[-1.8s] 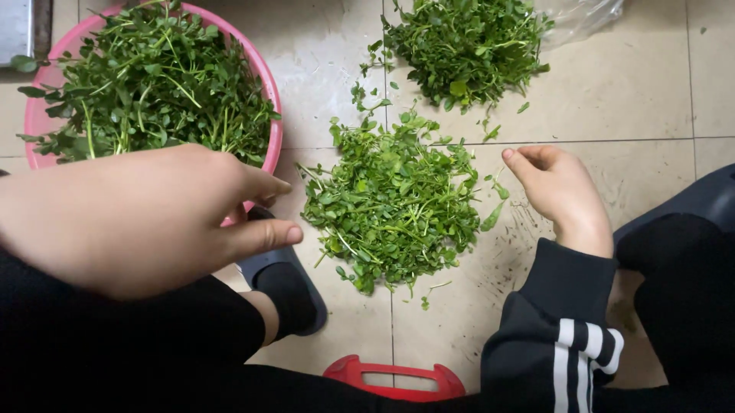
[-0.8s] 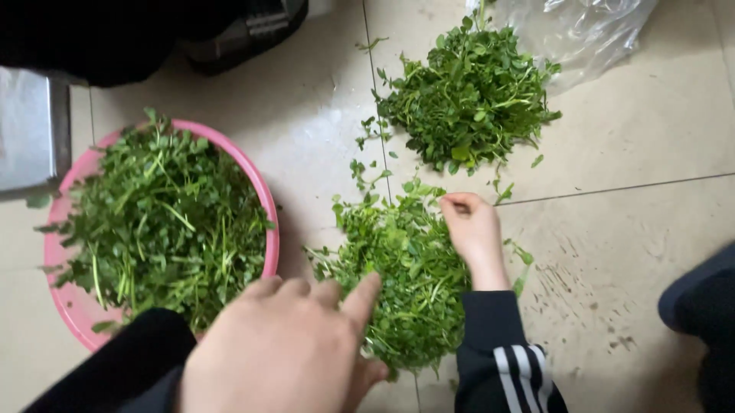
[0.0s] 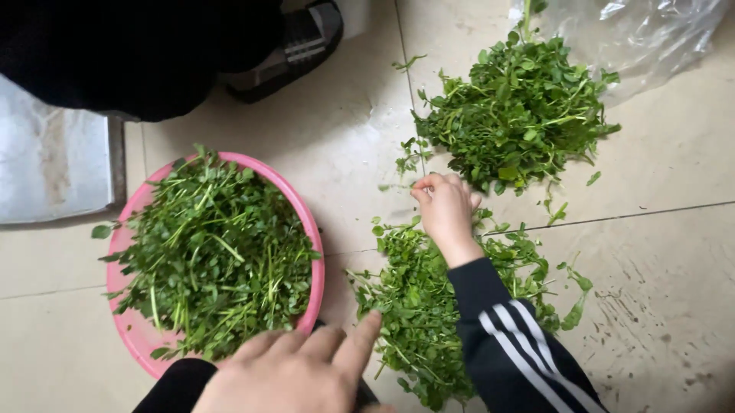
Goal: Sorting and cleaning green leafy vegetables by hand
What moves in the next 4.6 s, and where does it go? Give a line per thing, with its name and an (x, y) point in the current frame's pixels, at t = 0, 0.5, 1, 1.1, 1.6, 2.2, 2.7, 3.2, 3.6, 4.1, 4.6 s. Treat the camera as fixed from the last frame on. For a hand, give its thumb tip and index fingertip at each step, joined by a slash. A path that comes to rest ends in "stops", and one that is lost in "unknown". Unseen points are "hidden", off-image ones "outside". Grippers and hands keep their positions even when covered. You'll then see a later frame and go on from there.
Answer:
small leafy green sprig: (397, 189) (285, 302) hidden hidden hidden hidden hidden hidden hidden hidden hidden
thin-stemmed green sprig: hidden hidden hidden hidden (623, 95) (621, 160) (519, 205) (121, 261) hidden hidden hidden
branching leafy green sprig: hidden hidden hidden hidden hidden hidden hidden hidden (555, 266) (533, 215) (353, 346)
left hand: (357, 379)/(365, 305) (287, 391)/(284, 346) (133, 282)/(134, 265) (147, 290)/(150, 255) (273, 327)/(283, 300) (366, 403)/(378, 325) outside/(421, 389) (268, 323)/(253, 291) (80, 297)/(67, 297) (223, 373)/(200, 340) outside/(321, 378)
right hand: (412, 191)/(415, 192) (312, 359)/(303, 341) (449, 361)/(446, 307) (506, 297)/(492, 276) (594, 118)/(604, 106) (592, 199)/(577, 201) (468, 317)/(454, 291) (394, 378)/(371, 326) (549, 280)/(542, 284) (522, 252)/(522, 248) outside/(367, 410)

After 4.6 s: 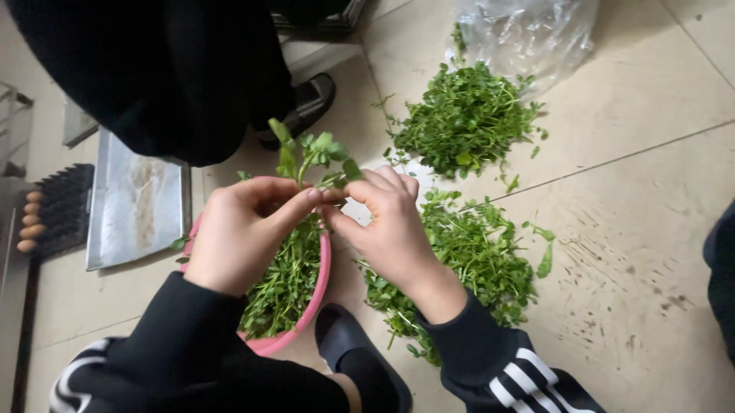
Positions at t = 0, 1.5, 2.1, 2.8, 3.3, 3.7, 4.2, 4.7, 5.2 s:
branching leafy green sprig: (312, 161) (307, 161) (300, 163) (304, 173) hidden hidden hidden hidden hidden
left hand: (308, 200)/(305, 199) (315, 196)/(312, 198) (311, 198)/(307, 196) (316, 206)/(312, 219) (249, 280)/(238, 272) (355, 316)/(351, 256) (362, 296)/(360, 230) (354, 290)/(352, 224) (350, 290)/(348, 228)
right hand: (322, 212)/(326, 200) (371, 180)/(363, 188) (387, 250)/(397, 230) (363, 224)/(357, 222) (428, 234)/(422, 228) (490, 186)/(486, 187) (496, 136)/(494, 127) (500, 174)/(489, 171) (498, 164)/(503, 150)

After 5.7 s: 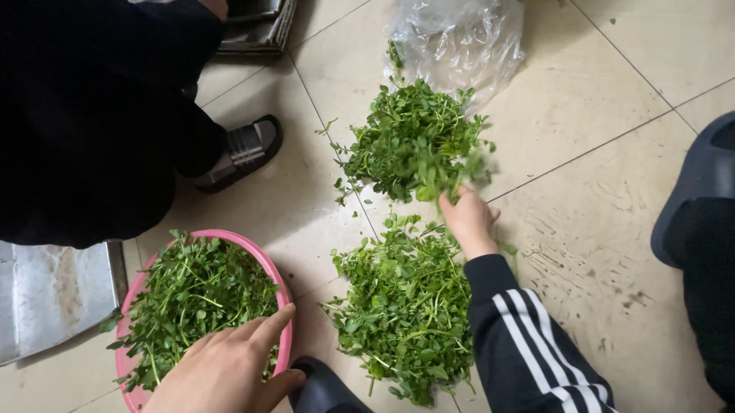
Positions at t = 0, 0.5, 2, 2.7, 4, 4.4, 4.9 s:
thick-stemmed leafy green sprig: (442, 172) (454, 192) (140, 182) (172, 164) hidden hidden hidden
left hand: (296, 381)/(285, 306) (304, 375)/(288, 302) (216, 310)/(219, 290) (229, 294)/(231, 276) (139, 369)/(171, 300) (216, 337)/(238, 277) (220, 332)/(247, 277)
right hand: (441, 190)/(455, 192) (451, 208)/(456, 223) (234, 303)/(230, 289) (241, 300)/(235, 290) (438, 226)/(440, 224) (433, 214)/(436, 219) (432, 234)/(434, 237)

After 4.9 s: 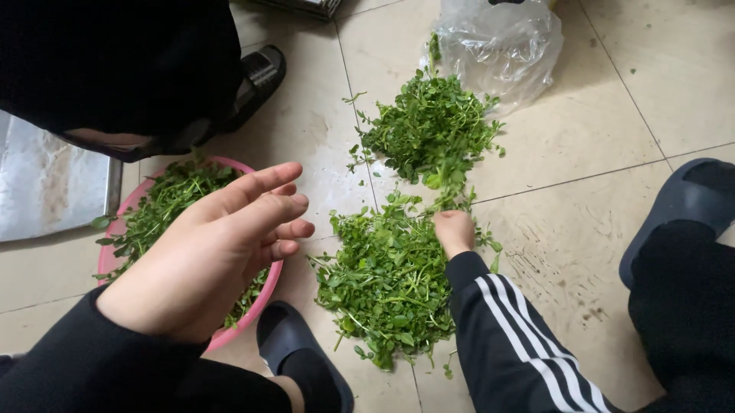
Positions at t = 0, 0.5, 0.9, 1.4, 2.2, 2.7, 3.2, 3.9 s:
long green sprig with leafy tip: (452, 192) (477, 140) (395, 67) (154, 108) (135, 129) (208, 122) (223, 116) hidden
left hand: (285, 199)/(304, 173) (290, 200)/(306, 177) (271, 175)/(291, 169) (243, 152)/(257, 148) (220, 141)/(226, 154) (262, 172)/(259, 172) (264, 189)/(263, 187) (108, 251)/(81, 240)
right hand: (438, 216)/(438, 221) (465, 172)/(469, 174) (410, 137)/(413, 133) (287, 187)/(292, 179) (302, 182)/(294, 174) (313, 172)/(302, 157) (283, 205)/(281, 196) (338, 288)/(328, 261)

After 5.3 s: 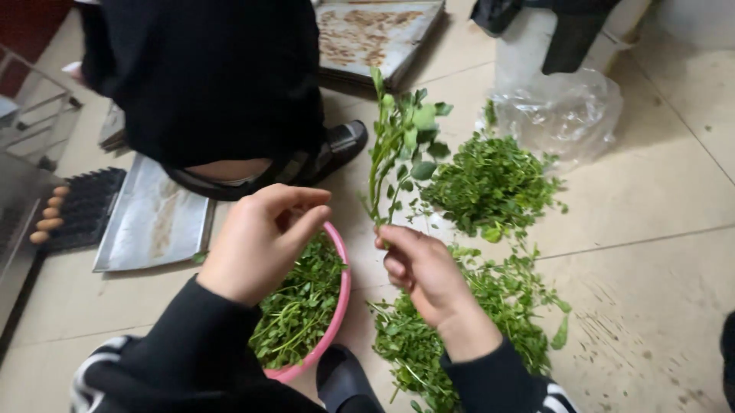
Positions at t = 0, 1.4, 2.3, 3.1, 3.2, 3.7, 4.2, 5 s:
bushy broad-leaved green sprig: (399, 143) (339, 170) (246, 136) (281, 153) (269, 173) hidden hidden hidden
left hand: (321, 217)/(323, 204) (321, 227)/(320, 224) (293, 191)/(286, 191) (298, 218)/(291, 219) (266, 234)/(256, 231) (297, 325)/(288, 289) (312, 325)/(325, 297) (313, 331)/(328, 290)
right hand: (388, 230)/(382, 244) (354, 276)/(346, 283) (402, 229)/(398, 235) (375, 241)/(370, 228) (389, 235)/(383, 223) (475, 256)/(480, 247) (531, 233)/(531, 230) (547, 240)/(549, 244)

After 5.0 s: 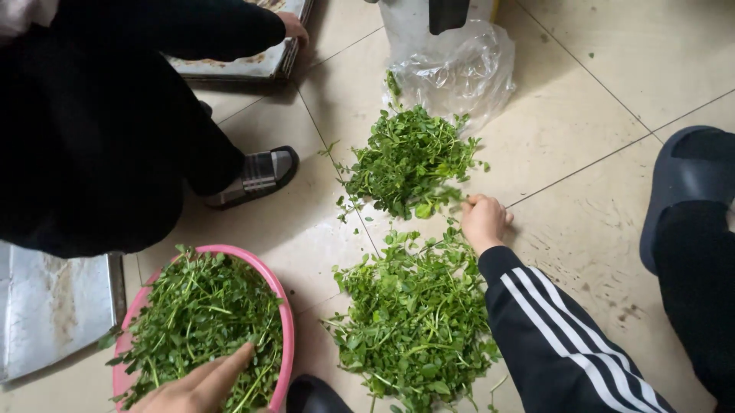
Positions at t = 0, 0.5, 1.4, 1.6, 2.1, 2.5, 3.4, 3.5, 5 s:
leafy green sprig: (454, 198) (301, 220) (243, 285) (243, 288) (257, 296) (238, 295) (190, 278) (172, 278) hidden
left hand: (241, 399)/(248, 345) (239, 360)/(242, 326) (235, 293)/(247, 292) (235, 292)/(243, 298) (274, 308)/(276, 298) (242, 299)/(247, 302) (182, 285)/(203, 288) (168, 290)/(183, 288) unknown
right hand: (463, 205)/(466, 206) (318, 248)/(311, 246) (294, 305)/(279, 297) (318, 304)/(309, 271) (293, 268)/(283, 255) (354, 273)/(346, 240) (368, 325)/(358, 296) (371, 329)/(367, 303) (443, 167)/(447, 159)

